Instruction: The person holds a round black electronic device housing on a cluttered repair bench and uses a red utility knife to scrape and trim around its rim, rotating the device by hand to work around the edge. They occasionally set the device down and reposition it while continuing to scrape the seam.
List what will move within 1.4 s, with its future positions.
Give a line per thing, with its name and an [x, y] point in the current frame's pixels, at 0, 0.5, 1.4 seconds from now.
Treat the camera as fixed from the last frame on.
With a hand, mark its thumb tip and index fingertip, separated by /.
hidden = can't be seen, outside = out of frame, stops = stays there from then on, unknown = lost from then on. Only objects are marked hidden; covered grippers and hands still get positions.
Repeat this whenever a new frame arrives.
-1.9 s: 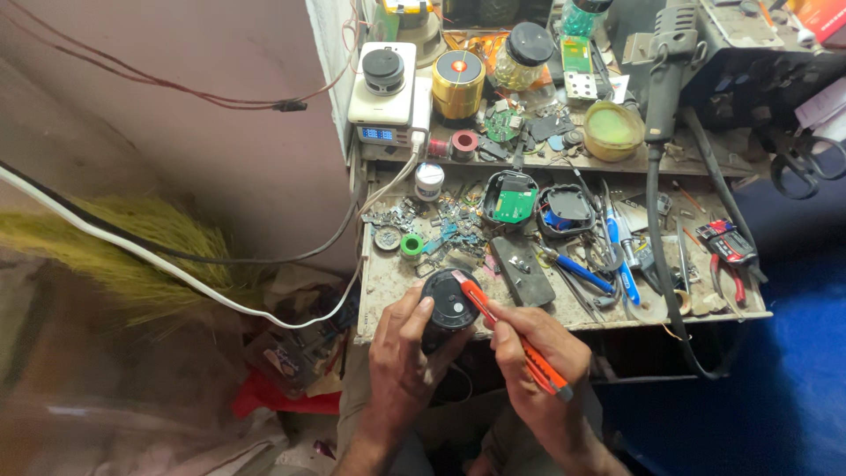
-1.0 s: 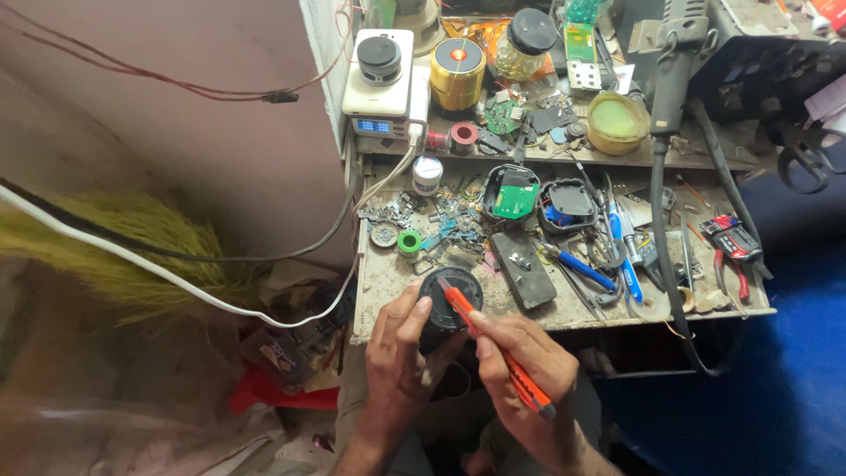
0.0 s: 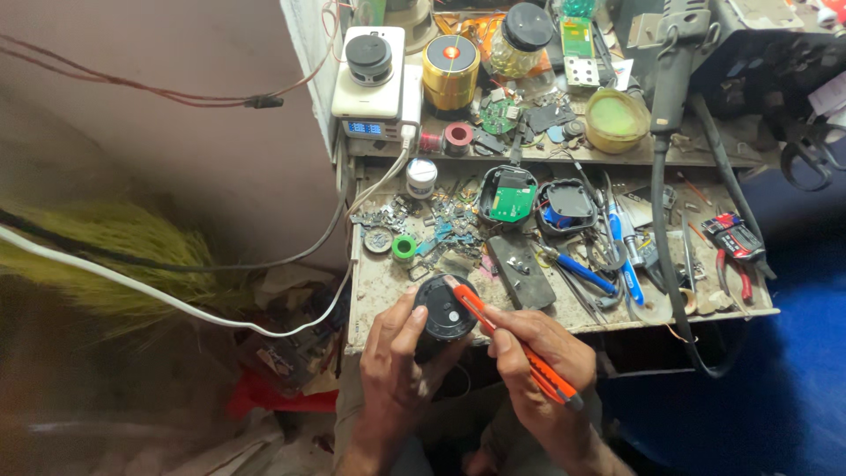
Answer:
red utility knife: [516, 344] [513, 343] [519, 364]
right hand: [500, 332]/[489, 309] [498, 335]/[487, 310] [509, 357]/[496, 330]

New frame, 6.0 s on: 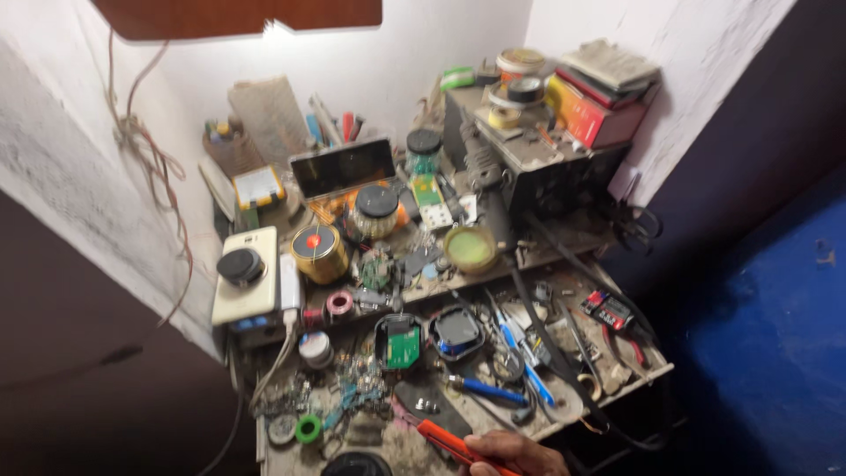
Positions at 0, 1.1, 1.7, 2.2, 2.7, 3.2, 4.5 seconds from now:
red utility knife: [465, 452] [453, 464] [473, 453] [466, 447] [453, 449] stops
right hand: [478, 471]/[472, 443] outside/[461, 455] [457, 462]/[456, 433] [445, 447]/[449, 421] [437, 446]/[440, 423] [436, 451]/[441, 428] [431, 446]/[431, 425]

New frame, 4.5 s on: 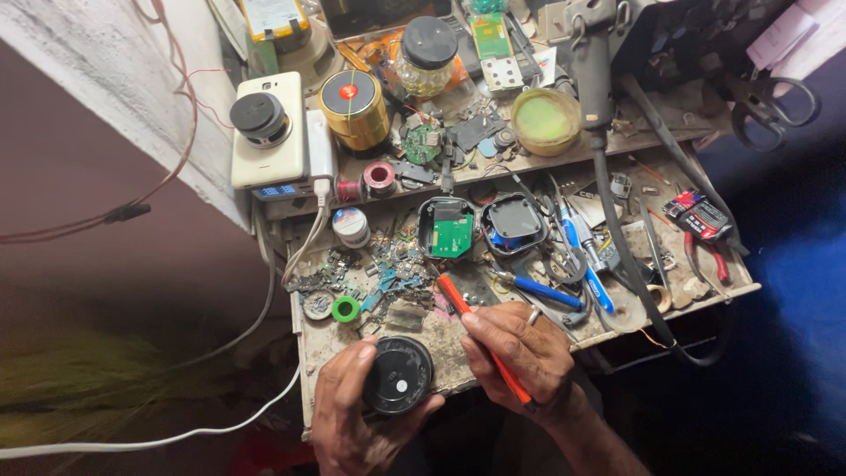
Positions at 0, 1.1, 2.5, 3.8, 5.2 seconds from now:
round black device housing: [397, 376] [400, 378] [406, 337] stops
red utility knife: [485, 340] [476, 406] [467, 368] [479, 367] [476, 369]
left hand: [439, 393]/[365, 352] [444, 398]/[344, 363] [446, 353]/[363, 310] [450, 354]/[364, 312] [451, 354]/[366, 316]
right hand: [466, 333]/[471, 315] [458, 403]/[447, 381] [455, 358]/[442, 342] [463, 358]/[454, 337] [467, 357]/[461, 335]

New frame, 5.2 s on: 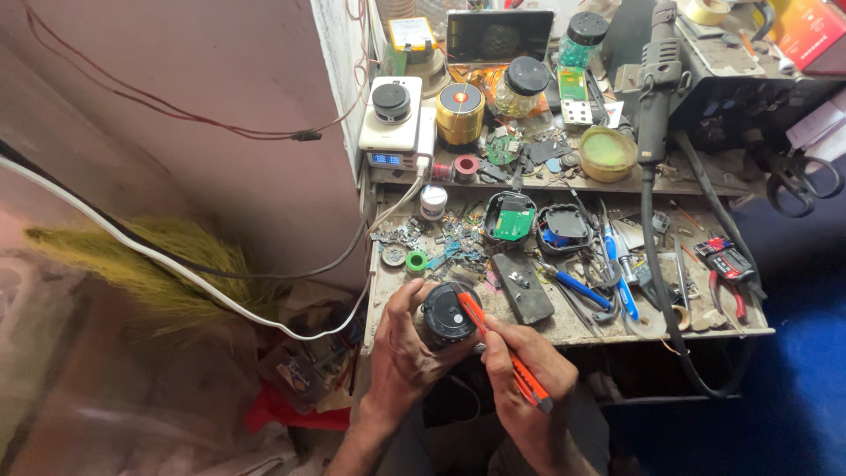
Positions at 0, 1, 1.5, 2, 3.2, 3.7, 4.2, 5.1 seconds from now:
red utility knife: [504, 349] [515, 356] [501, 352] [511, 352] [504, 345] [499, 347] [498, 347] [586, 345]
left hand: [480, 338]/[419, 282] [482, 339]/[421, 282] [481, 338]/[420, 280] [481, 338]/[419, 281] [480, 339]/[419, 279] [478, 340]/[418, 278] [479, 341]/[417, 278] [451, 324]/[416, 290]
right hand: [498, 337]/[496, 317] [501, 338]/[499, 320] [495, 335]/[494, 318] [497, 336]/[496, 319] [496, 332]/[487, 318] [492, 334]/[482, 319] [491, 336]/[479, 320] [584, 332]/[568, 315]

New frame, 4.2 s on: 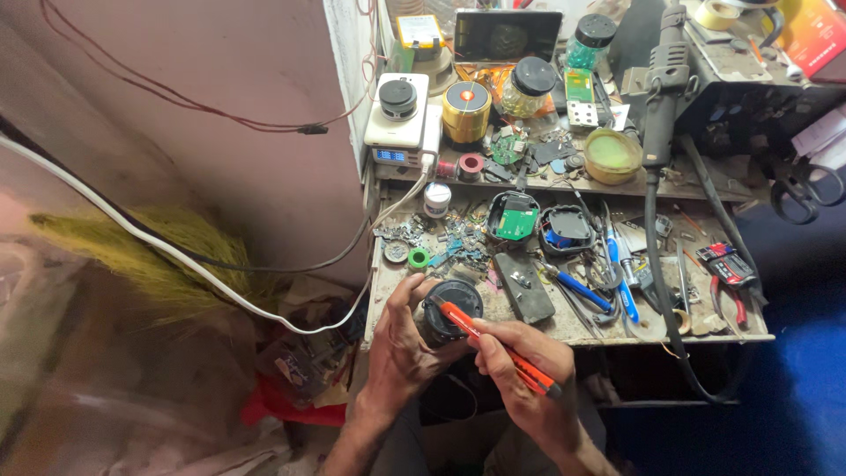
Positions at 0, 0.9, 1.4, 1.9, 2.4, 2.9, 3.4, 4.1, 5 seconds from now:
red utility knife: [497, 346] [585, 347] [588, 349] [515, 323] [516, 315] [524, 328] [516, 329] [514, 330] [537, 331]
left hand: [478, 340]/[418, 275] [451, 322]/[417, 287] [406, 311]/[389, 313] [450, 351]/[401, 288] [473, 331]/[411, 266] [475, 333]/[430, 276] stops
right hand: [490, 336]/[479, 319] [583, 334]/[567, 317] [585, 340]/[570, 317] [502, 323]/[494, 296] [503, 315]/[488, 297] [510, 322]/[498, 304] [503, 322]/[491, 305] [504, 321]/[490, 306] [525, 320]/[514, 303]

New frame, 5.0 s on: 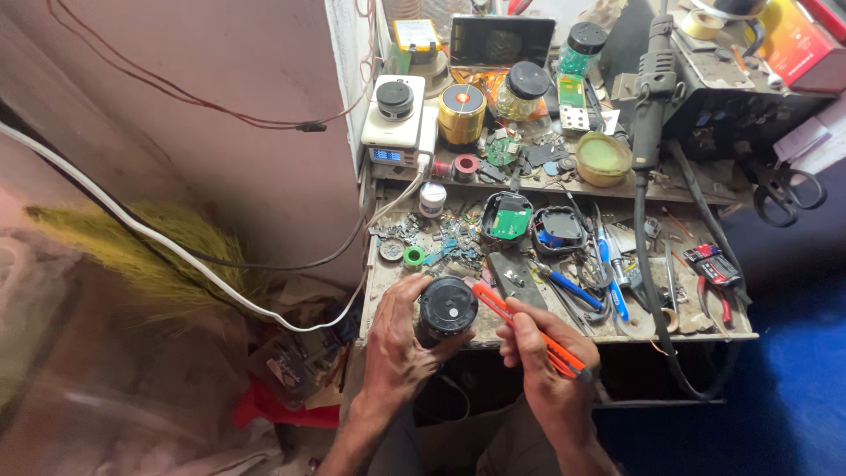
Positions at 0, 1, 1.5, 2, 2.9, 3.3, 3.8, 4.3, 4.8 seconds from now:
red utility knife: [530, 331] [511, 382] [535, 335] [521, 318] [512, 324] [500, 331] [506, 325] [509, 328] [497, 336]
left hand: [469, 332]/[426, 278] [422, 355]/[427, 352] [447, 359]/[390, 304] [457, 343]/[408, 252] [461, 339]/[434, 275] stops
right hand: [518, 320]/[507, 303] [509, 381]/[488, 362] [535, 331]/[516, 315] [519, 314]/[504, 297] [503, 315]/[490, 299] [491, 324]/[477, 308] [495, 318]/[483, 302] [495, 321]/[484, 305] [486, 328]/[476, 310]

